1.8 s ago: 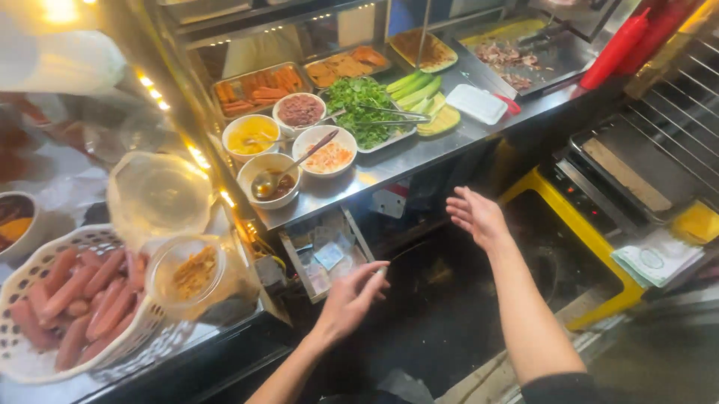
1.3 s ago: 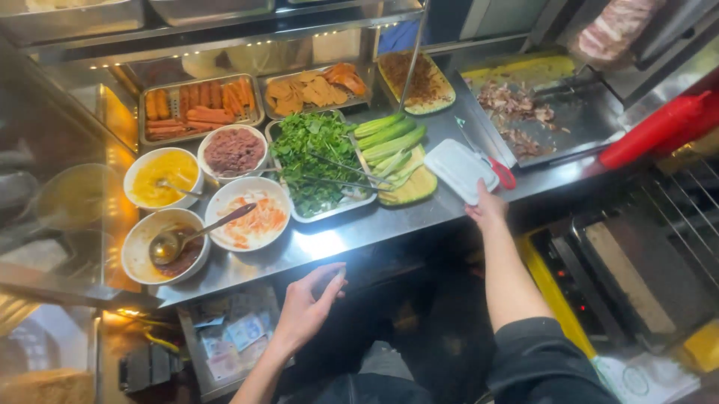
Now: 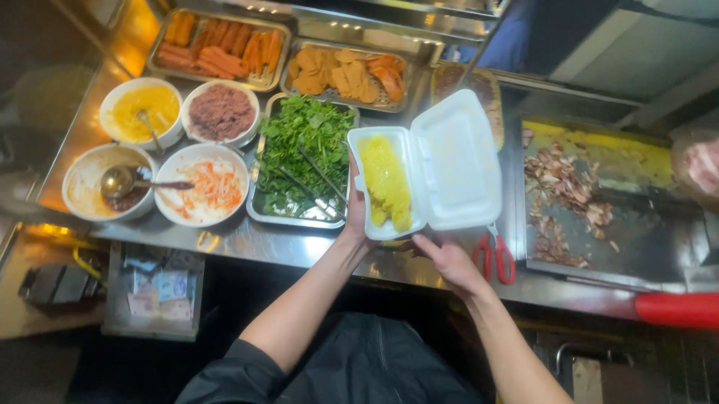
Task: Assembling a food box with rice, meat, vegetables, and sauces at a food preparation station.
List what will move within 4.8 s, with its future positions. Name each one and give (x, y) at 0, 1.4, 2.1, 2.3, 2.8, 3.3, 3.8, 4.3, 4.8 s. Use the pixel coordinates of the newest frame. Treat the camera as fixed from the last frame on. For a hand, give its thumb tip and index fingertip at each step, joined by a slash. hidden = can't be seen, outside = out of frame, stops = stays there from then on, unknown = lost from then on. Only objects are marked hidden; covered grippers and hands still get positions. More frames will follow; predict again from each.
white foam clamshell box with yellow rice: (413, 174) (21, 235) (8, 209) (22, 201) (10, 196) (69, 142) (131, 146) (110, 172) (89, 140)
long metal pâté spoon: (225, 146) (243, 135) (242, 139) (240, 139) (250, 131) (227, 167) (248, 133) (267, 209) (242, 180)
scoop of pâté: hidden hidden hidden hidden (186, 131) (155, 135) (148, 171) (100, 213) (116, 176)
left hand: (370, 170)/(414, 181) (19, 274)/(72, 238) (13, 254)/(65, 219) (21, 251)/(72, 217) (4, 241)/(60, 202) (69, 188)/(119, 149) (85, 155)/(148, 137) (65, 168)/(121, 158) (41, 160)/(122, 128)
right hand: (401, 228)/(410, 216) (220, 134)/(220, 127) (226, 136)/(225, 138) (222, 132)/(222, 138) (254, 120)/(245, 125) (234, 206)/(209, 199) (263, 129)/(252, 123) (281, 220)/(263, 222) (236, 172)/(234, 172)

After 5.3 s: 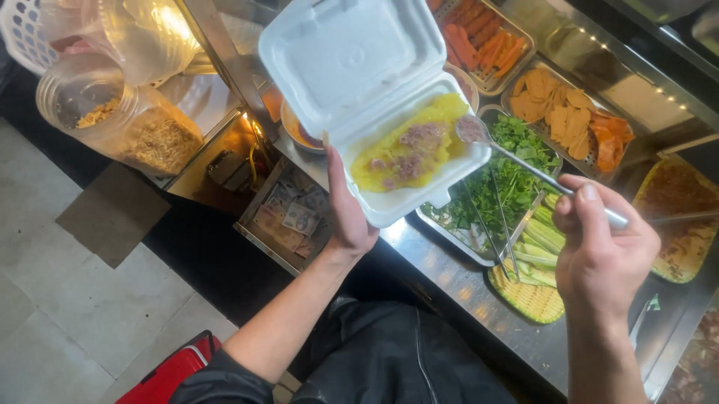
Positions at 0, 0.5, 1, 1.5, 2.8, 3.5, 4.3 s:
white foam clamshell box with yellow rice: (385, 109) (351, 126) (380, 152) (584, 295) (638, 353) stops
long metal pâté spoon: (534, 172) (526, 156) (477, 145) (442, 137) stops
red-handled scissors: (635, 334) (635, 334) (635, 334) (656, 366) outside outside outside
bunch of cucumber strips: hidden hidden hidden hidden (515, 248) (605, 350) (602, 368)
scoop of pâté: (411, 151) (385, 161) (383, 202) (540, 320) (585, 358) stops
left hand: (328, 149)/(361, 113) (298, 176)/(325, 137) (318, 165)/(361, 151) (545, 252)/(568, 282) (503, 246)/(502, 243) (598, 353)/(594, 343) (601, 367)/(595, 357)
right hand: (578, 190)/(562, 182) (572, 178)/(557, 169) (478, 167)/(492, 148) (602, 383)/(629, 374) outside outside outside

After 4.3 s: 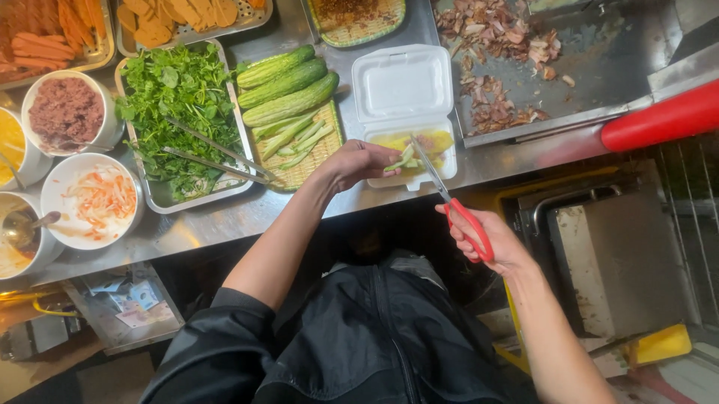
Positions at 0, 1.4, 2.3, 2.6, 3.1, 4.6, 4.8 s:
white foam clamshell box with yellow rice: (407, 121) (369, 107) (384, 96) (386, 101) (379, 111) (388, 114) (408, 108)
red-handled scissors: (449, 202) (454, 140) hidden hidden hidden hidden hidden
red squeeze bottle: (663, 121) (663, 121) (680, 111) (548, 103) (429, 167) (548, 147) (607, 133)
bunch of cucumber strips: (404, 158) (372, 148) (386, 141) (394, 144) (364, 167) (391, 161) (408, 156)
scoop of pâté: (427, 146) (389, 137) (404, 125) (418, 125) hidden hidden hidden
left hand: (397, 161)/(399, 153) (326, 122)/(337, 126) (334, 115)/(375, 107) (339, 122)/(375, 110) (332, 138)/(348, 120) (341, 139)/(374, 123) (358, 130)/(399, 119)
right hand: (452, 213)/(443, 222) (437, 160)/(450, 143) (702, 120)/(655, 109) (628, 120)/(635, 63) (426, 176)/(454, 125) (575, 160)/(647, 113) (643, 140)/(661, 113)

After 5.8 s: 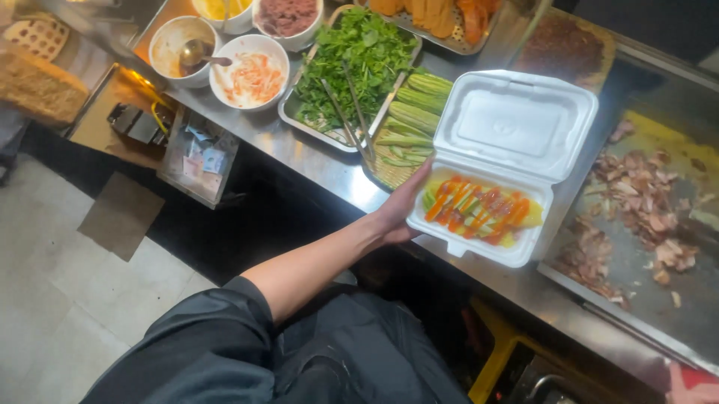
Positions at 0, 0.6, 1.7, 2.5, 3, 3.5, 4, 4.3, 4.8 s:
white foam clamshell box with yellow rice: (494, 171) (221, 88) (127, 89) (161, 79) (129, 69) (145, 55) (206, 20) (232, 1) outside
metal tongs: (351, 118) (388, 119) (253, 78) (207, 102) (210, 82) (201, 96) (439, 36) (444, 23) (433, 5)
bunch of cucumber strips: (466, 208) (233, 134) (148, 125) hidden hidden hidden hidden hidden hidden
bunch of pickled carrot and radish shreds: hidden hidden (226, 79) (151, 97) (173, 95) (185, 89) (240, 64) (264, 50) (270, 39)
pale slice of pork roll: hidden hidden hidden hidden hidden hidden hidden (429, 9) outside
left hand: (431, 155)/(467, 172) (169, 118)/(212, 100) (91, 125)/(129, 102) (127, 109)/(166, 87) (91, 102)/(141, 79) (103, 86)/(153, 64) (154, 36)/(206, 29) (179, 17)/(230, 12) (189, 12)/(234, 4)

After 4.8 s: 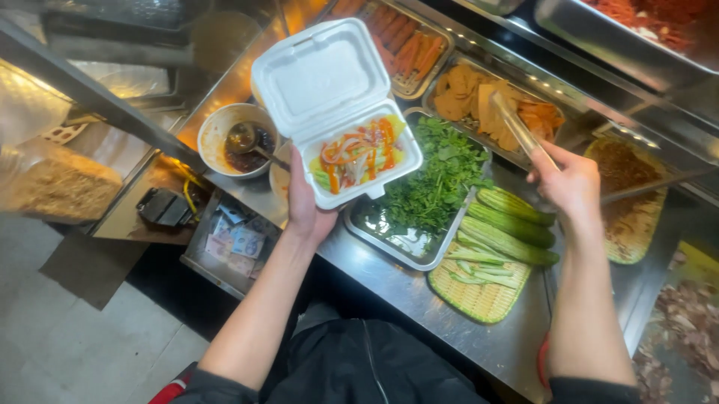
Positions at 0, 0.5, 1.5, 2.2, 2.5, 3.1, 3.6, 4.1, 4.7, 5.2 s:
white foam clamshell box with yellow rice: (342, 120) (308, 99) (263, 100) (346, 131) (413, 174) (518, 256) (494, 239) (489, 245) (484, 246) (488, 253)
red-handled scissors: (553, 331) (553, 331) (553, 331) (553, 331) (553, 331) (553, 331) (583, 368) (603, 351) (589, 350) (581, 341)
metal tongs: (524, 135) (301, 148) (375, 54) (275, 116) (520, 239) outside outside stops
bunch of pickled carrot and radish shreds: (353, 151) (341, 132) (294, 135) (347, 183) (403, 227) (489, 300) (475, 286) hidden hidden hidden
pale slice of pork roll: (497, 109) (310, 136) (270, 142) (325, 169) (383, 207) (473, 289) (459, 270) (458, 278) (454, 284) (457, 288)
pink sausage strip: hidden hidden (368, 54) (349, 164) (414, 213) (512, 296) (494, 278) (489, 283) (482, 285) (487, 290)
left hand: (287, 139)/(327, 122) (261, 126)/(305, 109) (206, 116)/(255, 106) (290, 124)/(337, 128) (356, 160)/(399, 168) (467, 244)/(502, 245) (444, 225)/(484, 233) (467, 272)/(473, 257) (464, 272)/(471, 258) (468, 279)/(477, 273)
right hand: (528, 155)/(531, 146) (402, 189)/(401, 162) (405, 83)/(412, 69) (465, 204)/(445, 158) (616, 324)/(622, 268) (611, 381)/(631, 373) (573, 387)/(585, 376) (633, 397)/(640, 339) (614, 392)/(626, 334) (600, 376)/(622, 322)

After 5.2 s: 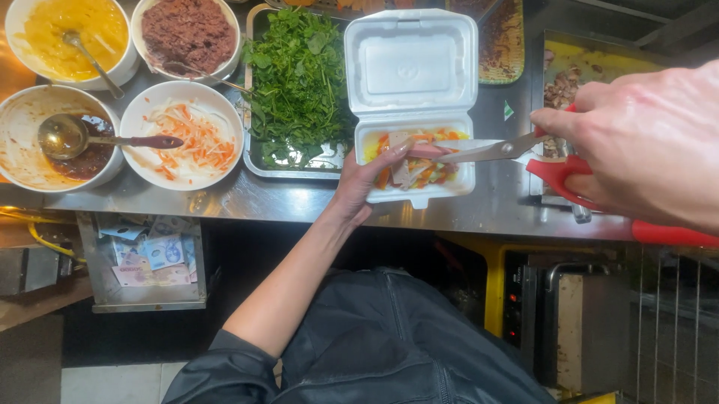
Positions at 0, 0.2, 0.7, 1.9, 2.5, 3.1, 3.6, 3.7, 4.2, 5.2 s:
white foam clamshell box with yellow rice: (412, 113) (416, 116) (416, 116) (428, 108) (433, 113) (434, 118) (427, 119) (420, 113) (438, 104) (238, 141)
red-handled scissors: (520, 149) (521, 154) (510, 151) (542, 168) (537, 155) (522, 159) (572, 145) (585, 140) (484, 194) (484, 194)
metal tongs: (580, 206) (580, 206) (580, 206) (580, 206) (580, 206) (580, 206) (580, 206) (580, 206) (580, 206) (401, 142)
bunch of pickled carrot and radish shreds: hidden hidden hidden hidden hidden hidden hidden hidden (445, 158) (290, 196)
pale slice of pork roll: (400, 163) (402, 165) (404, 166) (406, 156) hidden hidden hidden hidden (411, 155) (242, 211)
pink sausage strip: (427, 149) (426, 155) (426, 155) (443, 148) (441, 153) (433, 157) (440, 155) (425, 151) (442, 141) (270, 182)
left hand: (406, 147)/(410, 141) (408, 150)/(412, 147) (414, 149)/(420, 154) (424, 145)/(414, 133) (428, 152)/(416, 143) (430, 156)/(418, 145) (421, 153)/(412, 140) (409, 146)/(404, 145) (402, 114)/(422, 116) (200, 191)/(237, 148)
right hand: (547, 167)/(546, 113) (551, 155)/(549, 124) (550, 168)/(541, 126) (560, 200)/(562, 149) (571, 188)/(563, 130) (546, 167)/(547, 129) (605, 181)/(593, 124) (605, 188)/(603, 135) (518, 187)/(520, 177) (429, 161)/(432, 131)

